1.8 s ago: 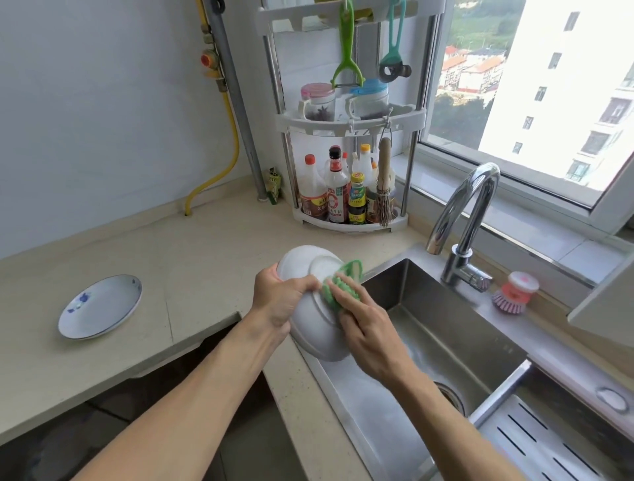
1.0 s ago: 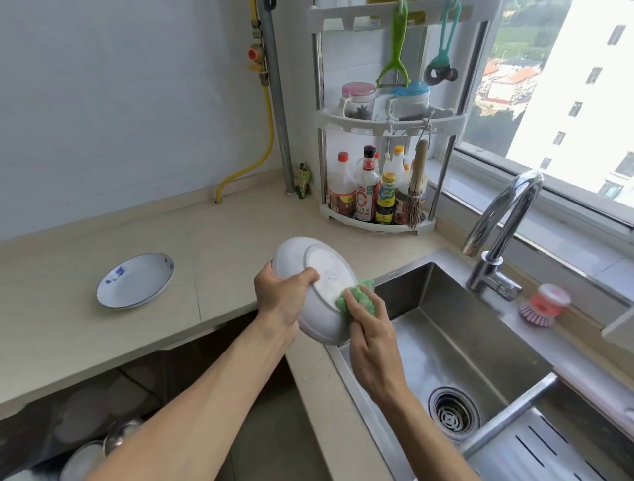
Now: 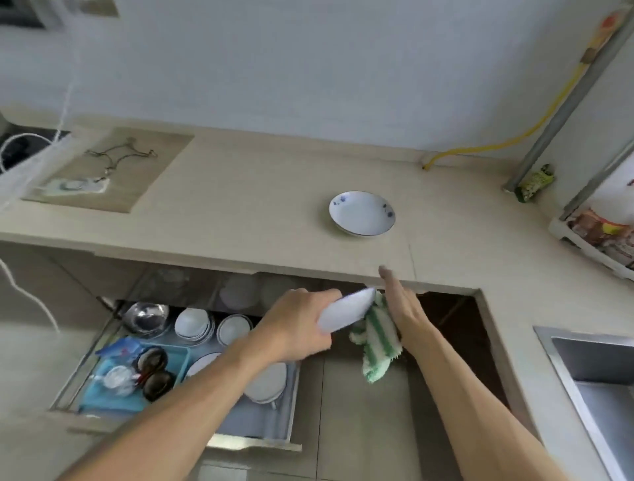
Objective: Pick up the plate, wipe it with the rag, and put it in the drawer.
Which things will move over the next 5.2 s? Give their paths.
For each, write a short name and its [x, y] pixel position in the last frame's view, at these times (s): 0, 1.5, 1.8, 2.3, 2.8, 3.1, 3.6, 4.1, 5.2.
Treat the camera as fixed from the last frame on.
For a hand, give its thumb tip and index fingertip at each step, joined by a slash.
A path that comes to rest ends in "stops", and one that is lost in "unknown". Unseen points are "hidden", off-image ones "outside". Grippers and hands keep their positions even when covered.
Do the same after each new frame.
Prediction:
white plate with red flowers: [342, 310] [210, 385] [212, 387] [214, 390] [217, 385] [196, 379] [196, 379] [196, 379] hidden
green and white striped rag: [377, 337] [233, 400] [228, 408] [223, 421] [224, 424] [217, 419] [243, 351] [352, 280] [401, 248]
left hand: [324, 333]/[326, 318] [181, 396]/[180, 395] [178, 391]/[177, 387] [180, 399]/[180, 385] [185, 391]/[181, 382] [189, 392]/[181, 386] [208, 363]/[202, 341] [301, 268]/[294, 251] [348, 220]/[338, 204]
right hand: [374, 268]/[372, 288] [231, 371]/[240, 373] [232, 378]/[241, 382] [231, 389]/[240, 397] [227, 394]/[235, 404] [221, 392]/[223, 399] [241, 327]/[247, 334] [358, 245]/[359, 260] [395, 228]/[396, 234]

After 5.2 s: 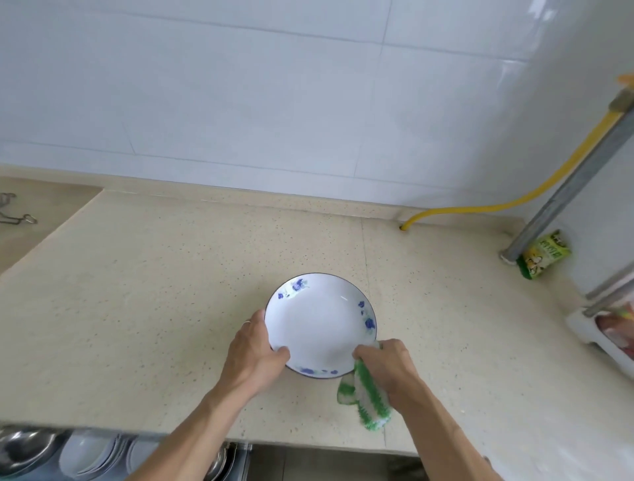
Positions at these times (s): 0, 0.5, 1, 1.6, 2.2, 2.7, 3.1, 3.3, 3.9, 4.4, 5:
white plate with blue flowers: [321, 325] [468, 432] outside outside outside outside outside outside outside outside outside
green and white striped rag: [366, 394] outside outside outside outside outside outside outside outside outside outside
left hand: [283, 347]/[273, 314] [405, 445]/[390, 384] outside outside outside outside outside outside outside outside outside
right hand: [357, 357]/[358, 365] outside outside outside unknown

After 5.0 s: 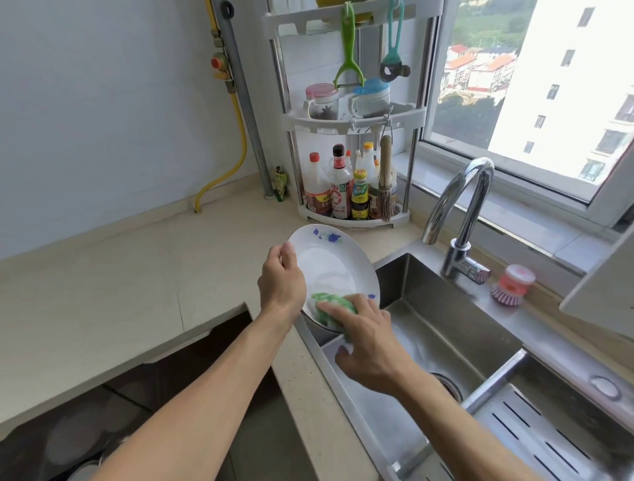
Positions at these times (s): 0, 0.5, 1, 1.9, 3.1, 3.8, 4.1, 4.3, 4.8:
white plate with blue flowers: [332, 277] [328, 277] [317, 278] [324, 283] [316, 273] [315, 284] [317, 272] [310, 264] [308, 282]
green and white striped rag: [334, 306] [343, 301] [339, 300] [351, 303] [316, 304] [323, 311] [341, 291] [320, 290] [318, 305]
left hand: [284, 240]/[297, 255] [304, 259]/[296, 253] [275, 261]/[278, 238] [297, 259]/[300, 248] [272, 253]/[279, 236] [268, 255]/[287, 247] [289, 262]/[285, 248] [283, 274]/[262, 243] [267, 264]/[276, 242]
right hand: [336, 341]/[314, 295] [358, 326]/[337, 303] [350, 322]/[329, 276] [367, 325]/[344, 301] [332, 333]/[300, 293] [328, 354]/[311, 311] [352, 316]/[338, 294] [315, 322]/[312, 298] [327, 309]/[304, 313]

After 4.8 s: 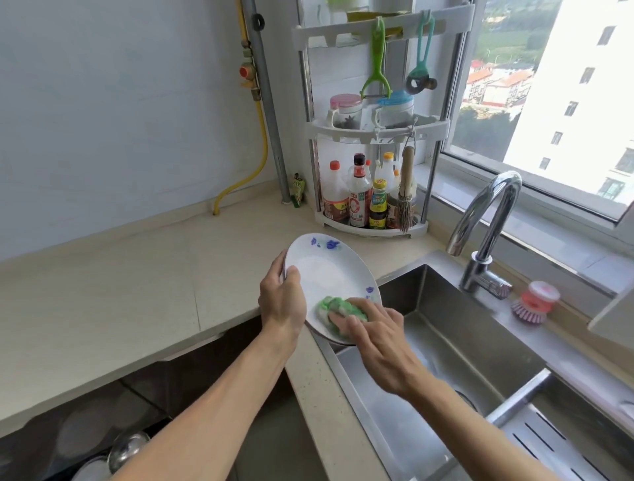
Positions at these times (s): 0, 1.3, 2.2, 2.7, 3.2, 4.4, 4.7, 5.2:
white plate with blue flowers: [332, 288] [372, 318] [351, 355] [368, 355] [362, 335] [356, 348] [350, 346] [363, 333]
green and white striped rag: [342, 310] [416, 293] [371, 275] [405, 289] [390, 264] [374, 272] [367, 267] [403, 272]
left hand: [292, 268]/[301, 247] [353, 335]/[358, 319] [378, 332]/[378, 308] [370, 358]/[365, 322] [375, 333]/[370, 297] [371, 331]/[372, 304] [374, 320]/[376, 298] [371, 338]/[372, 303]
right hand: [352, 315]/[326, 318] [404, 323]/[406, 292] [369, 286]/[355, 277] [391, 278]/[381, 288] [387, 275]/[377, 262] [367, 290]/[358, 273] [361, 290]/[348, 271] [414, 273]/[399, 269]

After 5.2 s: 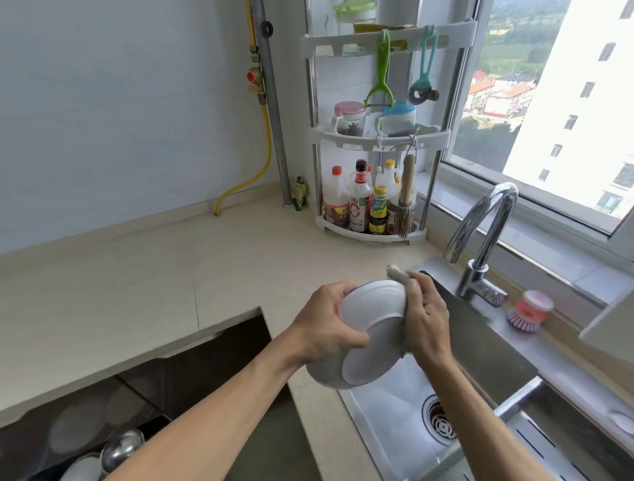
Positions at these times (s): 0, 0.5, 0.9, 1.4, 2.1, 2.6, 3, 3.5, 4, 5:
white plate with blue flowers: [361, 334] [356, 354] [330, 344] [339, 333] [344, 347] [335, 332] [335, 314] [329, 307] [347, 328] [229, 322]
green and white striped rag: [400, 277] [357, 271] [348, 277] [380, 272] [352, 276] [365, 264] [361, 280] [346, 275] [396, 275] [276, 295]
left hand: [368, 339]/[370, 305] [356, 347]/[365, 318] [345, 342]/[351, 312] [347, 333]/[352, 300] [347, 340]/[353, 306] [343, 327]/[339, 297] [337, 301]/[324, 280] [335, 295]/[319, 276] [344, 312]/[331, 283] [221, 306]/[205, 293]
right hand: [412, 277]/[396, 274] [361, 267]/[354, 270] [348, 287]/[337, 280] [378, 283]/[367, 267] [346, 271]/[343, 273] [365, 271]/[355, 261] [349, 303]/[344, 273] [335, 299]/[333, 264] [373, 269]/[376, 266] [268, 313]/[268, 288]

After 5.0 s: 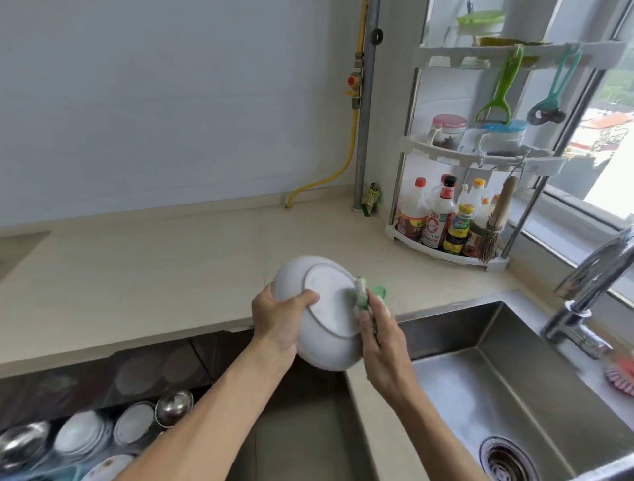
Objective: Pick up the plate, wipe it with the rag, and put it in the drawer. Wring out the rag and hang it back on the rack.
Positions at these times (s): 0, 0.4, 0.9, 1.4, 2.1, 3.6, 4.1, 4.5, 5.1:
white plate with blue flowers: [320, 312] [190, 343] [63, 427] outside outside outside outside outside hidden
green and white striped rag: [368, 297] [200, 330] [124, 439] outside outside outside outside [105, 468] [142, 412]
pull-out dish drawer: [94, 448] [94, 448] [94, 448] [94, 448] [94, 448] outside [66, 463] [76, 430] [76, 430]
left hand: [318, 296]/[304, 281] [185, 328]/[173, 319] [39, 472]/[44, 448] outside outside outside outside outside/[72, 480] [136, 423]/[136, 413]
right hand: [360, 312]/[359, 288] [186, 366]/[177, 342] [101, 381]/[112, 418] [104, 467]/[115, 472] outside outside outside [110, 479]/[110, 452] [144, 418]/[141, 401]

